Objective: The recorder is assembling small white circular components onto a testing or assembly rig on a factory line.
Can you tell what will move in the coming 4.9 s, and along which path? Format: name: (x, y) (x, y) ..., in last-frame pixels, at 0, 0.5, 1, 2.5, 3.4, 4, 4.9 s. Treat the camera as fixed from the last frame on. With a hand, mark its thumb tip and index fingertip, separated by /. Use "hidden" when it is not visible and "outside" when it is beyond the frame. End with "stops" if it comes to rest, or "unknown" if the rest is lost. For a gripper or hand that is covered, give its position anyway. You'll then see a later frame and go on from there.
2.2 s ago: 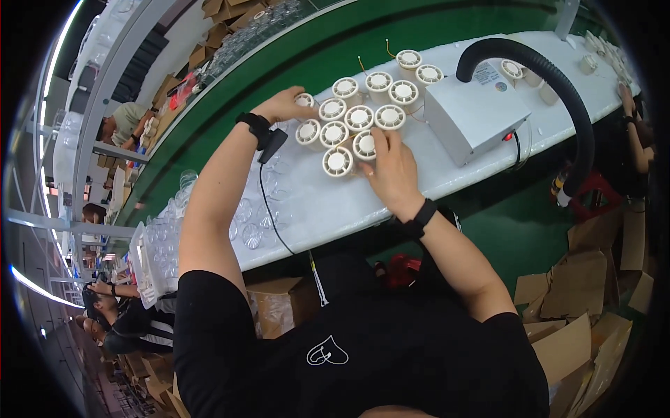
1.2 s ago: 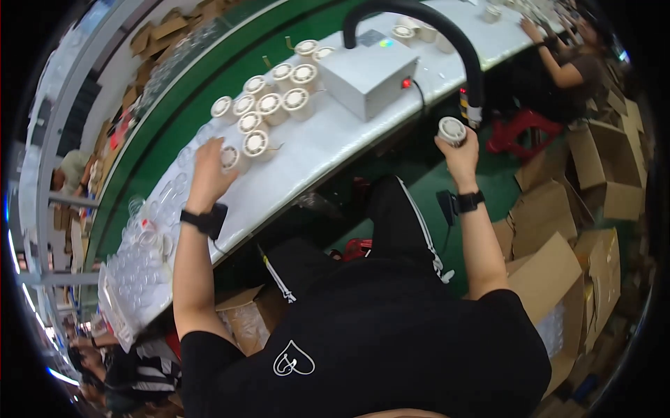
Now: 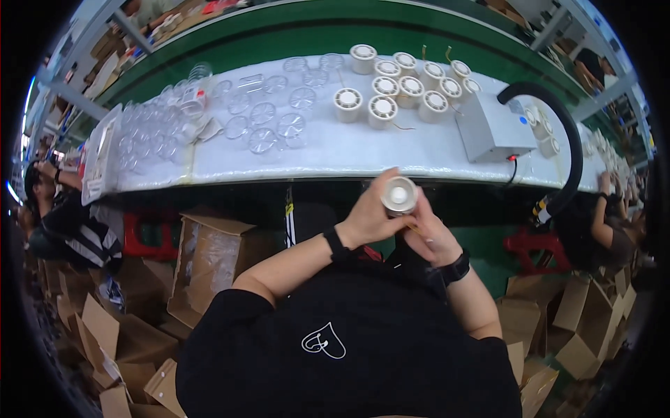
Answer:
white cylindrical fan unit: (363, 57) (363, 57) (363, 57) (363, 57) (363, 57) (352, 50) (342, 43)
white cylindrical fan unit: (399, 196) (313, 227) (362, 227) (408, 223) (429, 203) hidden hidden
clear plastic cover: (291, 129) (311, 125) (505, 233) (402, 224) (420, 206) hidden hidden
left hand: (413, 221)/(403, 174) (334, 211)/(331, 203) (385, 218)/(378, 205) (400, 254)/(389, 198) (415, 224)/(403, 178) (353, 76)/(372, 53) (382, 41)/(376, 19)
right hand: (418, 187)/(395, 186) (310, 139)/(305, 110) (515, 231)/(500, 219) (413, 206)/(391, 211) (428, 204)/(410, 188) (473, 191)/(464, 178) (434, 161)/(443, 149)

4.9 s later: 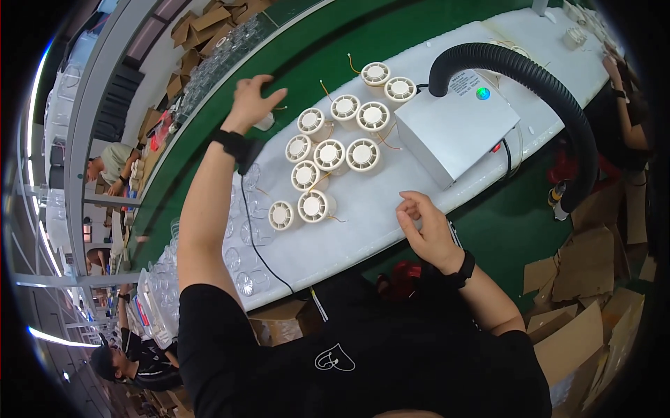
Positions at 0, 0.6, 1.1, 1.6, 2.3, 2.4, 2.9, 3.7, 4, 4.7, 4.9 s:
white cylindrical fan unit: (262, 118) (171, 255) stops
white cylindrical fan unit: (313, 122) (325, 137) (334, 151) (338, 133) (535, 208) (543, 206) (535, 213) (424, 271) (309, 311) (359, 299) (381, 294)
white cylindrical fan unit: (315, 206) (315, 206) (315, 206) (315, 206) (337, 225) stops
white cylindrical fan unit: (331, 156) (337, 170) (352, 177) stops
clear plastic cover: (251, 231) (251, 231) (251, 231) (251, 231) (251, 231) (251, 231) (251, 231) (251, 231) (251, 231) (418, 263) (531, 225)
left hand: (282, 101)/(264, 80) (334, 148)/(331, 119) (307, 158)/(302, 122) (326, 236)/(305, 218) (347, 236)/(320, 219) (345, 234)/(318, 218) (339, 238)/(316, 225) (407, 290)/(387, 268) (334, 320)/(293, 296) (354, 304)/(354, 273) (377, 299)/(377, 265)
right hand: (397, 217)/(401, 196) (350, 182)/(341, 151) (359, 196)/(355, 163) (338, 148)/(342, 116) (522, 212)/(553, 198) (531, 209)/(560, 198) (546, 210)/(536, 201) (439, 257)/(410, 264) (314, 275)/(306, 263) (435, 268)/(426, 243) (546, 228)/(527, 217)

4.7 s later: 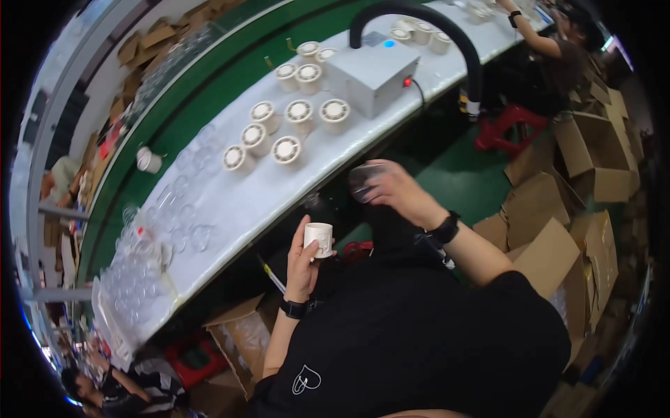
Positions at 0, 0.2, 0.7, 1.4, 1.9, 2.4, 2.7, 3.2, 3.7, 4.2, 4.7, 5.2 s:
white cylindrical fan unit: (238, 160) (238, 160) (238, 160) (238, 160) (238, 160) (238, 160) (238, 160) (238, 160) (243, 172) (278, 171) stops
white cylindrical fan unit: (318, 239) (339, 226) (346, 220) (329, 222) (339, 220) (328, 224) (220, 141) (237, 110) stops
white cylindrical fan unit: (289, 153) (289, 153) (289, 153) (289, 153) (289, 153) (289, 153) (290, 151) (374, 176) (468, 149) (471, 148) (308, 208) (273, 275)
clear plastic cover: (366, 183) (463, 153) (459, 151) (349, 203) (345, 217) (330, 223) (223, 141) (239, 113) stops
left hand: (315, 241)/(309, 217) (336, 228)/(329, 203) (350, 221)/(341, 200) (333, 222)/(321, 217) (343, 236)/(326, 207) (329, 231)/(307, 202) (235, 148)/(207, 132) (240, 117)/(219, 97) (262, 173)/(236, 154) (295, 177)/(262, 159) (334, 223)/(289, 192) (277, 270)/(262, 261)
right hand: (383, 177)/(370, 167) (478, 151)/(458, 148) (473, 148)/(452, 146) (343, 214)/(339, 189) (347, 228)/(334, 203) (340, 245)/(321, 205) (295, 177)/(286, 139) (372, 192)/(374, 155) (459, 151)/(475, 140) (481, 146)/(468, 138) (312, 181)/(291, 209) (214, 249)/(201, 221)

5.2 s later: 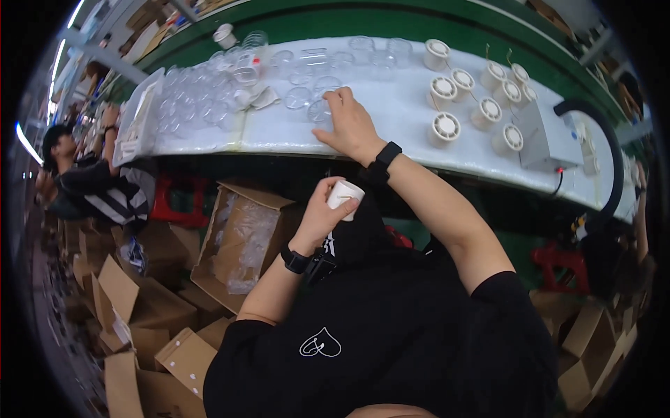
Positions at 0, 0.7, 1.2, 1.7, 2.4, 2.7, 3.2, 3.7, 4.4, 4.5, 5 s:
white cylindrical fan unit: (437, 54) (437, 54) (437, 54) (437, 54) (437, 54) (437, 54) (437, 54) (437, 54) (429, 29) (424, 30) (393, 26)
white cylindrical fan unit: (345, 200) (431, 215) (443, 222) (451, 194) (445, 211) (447, 210) (462, 215) (436, 49) (434, 10) (425, 13) (391, 12)
white cylindrical fan unit: (509, 139) (509, 139) (509, 139) (509, 139) (509, 139) (509, 139) (509, 139) (509, 139) (509, 139) (500, 133) (521, 238)
clear plastic cover: (435, 59) (435, 59) (435, 59) (435, 59) (435, 59) (435, 59) (435, 59) (435, 59) (427, 32) (422, 33) (393, 29)
clear plastic cover: (321, 112) (544, 243) (533, 242) (472, 205) (448, 214) (449, 212) (464, 216) (437, 53) (434, 13) (425, 16) (391, 15)
left hand: (355, 199)/(344, 179) (426, 223)/(432, 199) (436, 233)/(441, 209) (440, 204)/(449, 182) (426, 223)/(435, 190) (430, 222)/(433, 187) (445, 230)/(459, 191) (417, 57)/(439, 43) (423, 39)/(426, 24) (421, 38)/(421, 20) (393, 74)/(399, 49)
right hand: (316, 133)/(327, 101) (552, 250)/(543, 237) (540, 246)/(530, 235) (479, 198)/(466, 196) (449, 195)/(427, 215) (452, 193)/(434, 211) (454, 191)/(429, 214) (485, 188)/(462, 190) (488, 146)/(508, 125) (484, 144)/(505, 123) (510, 236)/(537, 233)

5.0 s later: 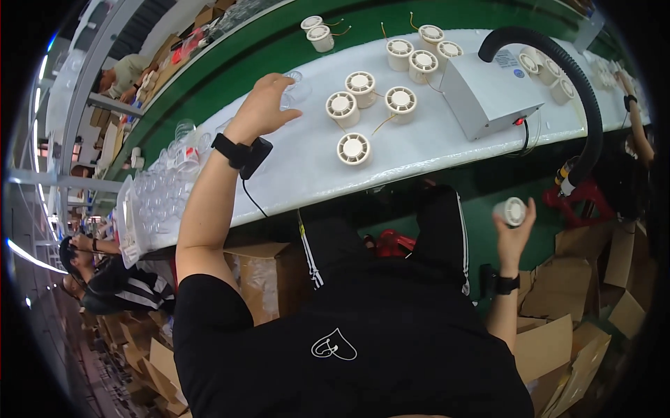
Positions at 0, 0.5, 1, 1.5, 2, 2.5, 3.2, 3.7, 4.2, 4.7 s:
white cylindrical fan unit: (511, 212) (543, 215) (545, 210) (398, 183) (330, 215) (351, 222) (420, 243) (407, 217) (405, 221) (383, 137)
clear plastic cover: (287, 99) (285, 116) (324, 142) (324, 142) (324, 142) (357, 149) (529, 199) (428, 209) (408, 220) (385, 138)
left hand: (301, 110)/(297, 80) (294, 124)/(284, 106) (326, 154)/(313, 141) (410, 210)/(380, 169) (335, 222)/(311, 193) (359, 235)/(342, 211) (415, 253)/(425, 233) (401, 238)/(415, 223) (396, 247)/(401, 198) (381, 165)/(384, 109)
right hand: (497, 214)/(529, 198) (533, 214)/(555, 203) (556, 215)/(549, 200) (429, 172)/(388, 166) (327, 162)/(339, 119) (337, 165)/(347, 119) (545, 195)/(525, 196) (441, 186)/(421, 206) (418, 194)/(405, 213) (419, 169)/(400, 170)

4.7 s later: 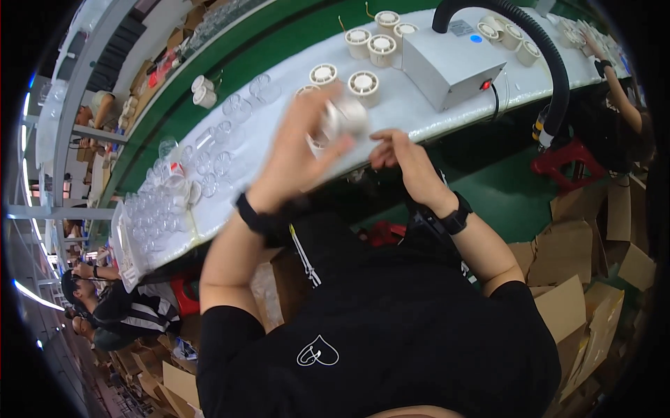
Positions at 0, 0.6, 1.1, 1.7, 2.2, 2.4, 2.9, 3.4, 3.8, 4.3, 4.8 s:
white cylindrical fan unit: (343, 118) (301, 54) stops
white cylindrical fan unit: (364, 87) (434, 145) (533, 166) (531, 166) (375, 206) (293, 218) (304, 213) (366, 203) (361, 205) (350, 214) (360, 204)
clear plastic cover: (347, 119) (303, 57) stops
clear plastic cover: (265, 89) (268, 97) (271, 104) (273, 133) (273, 133) (273, 133) (367, 105) (539, 159) (412, 177) (374, 199) (363, 203)
left hand: (347, 145)/(340, 91) (275, 72)/(268, 44) (282, 112)/(268, 89) (273, 134)/(244, 121) (377, 221)/(368, 182) (318, 235)/(294, 197) (323, 232)/(309, 194) (379, 227)/(376, 187) (370, 225)/(360, 190) (350, 224)/(345, 199) (361, 227)/(339, 185)
right hand: (386, 144)/(371, 150) (419, 154)/(439, 125) (520, 160)/(539, 161) (542, 168)/(532, 154) (365, 175)/(350, 190) (289, 155)/(275, 128) (375, 127)/(360, 81) (547, 158)/(536, 150) (432, 179)/(424, 148) (374, 197)/(368, 177) (364, 202)/(364, 182)

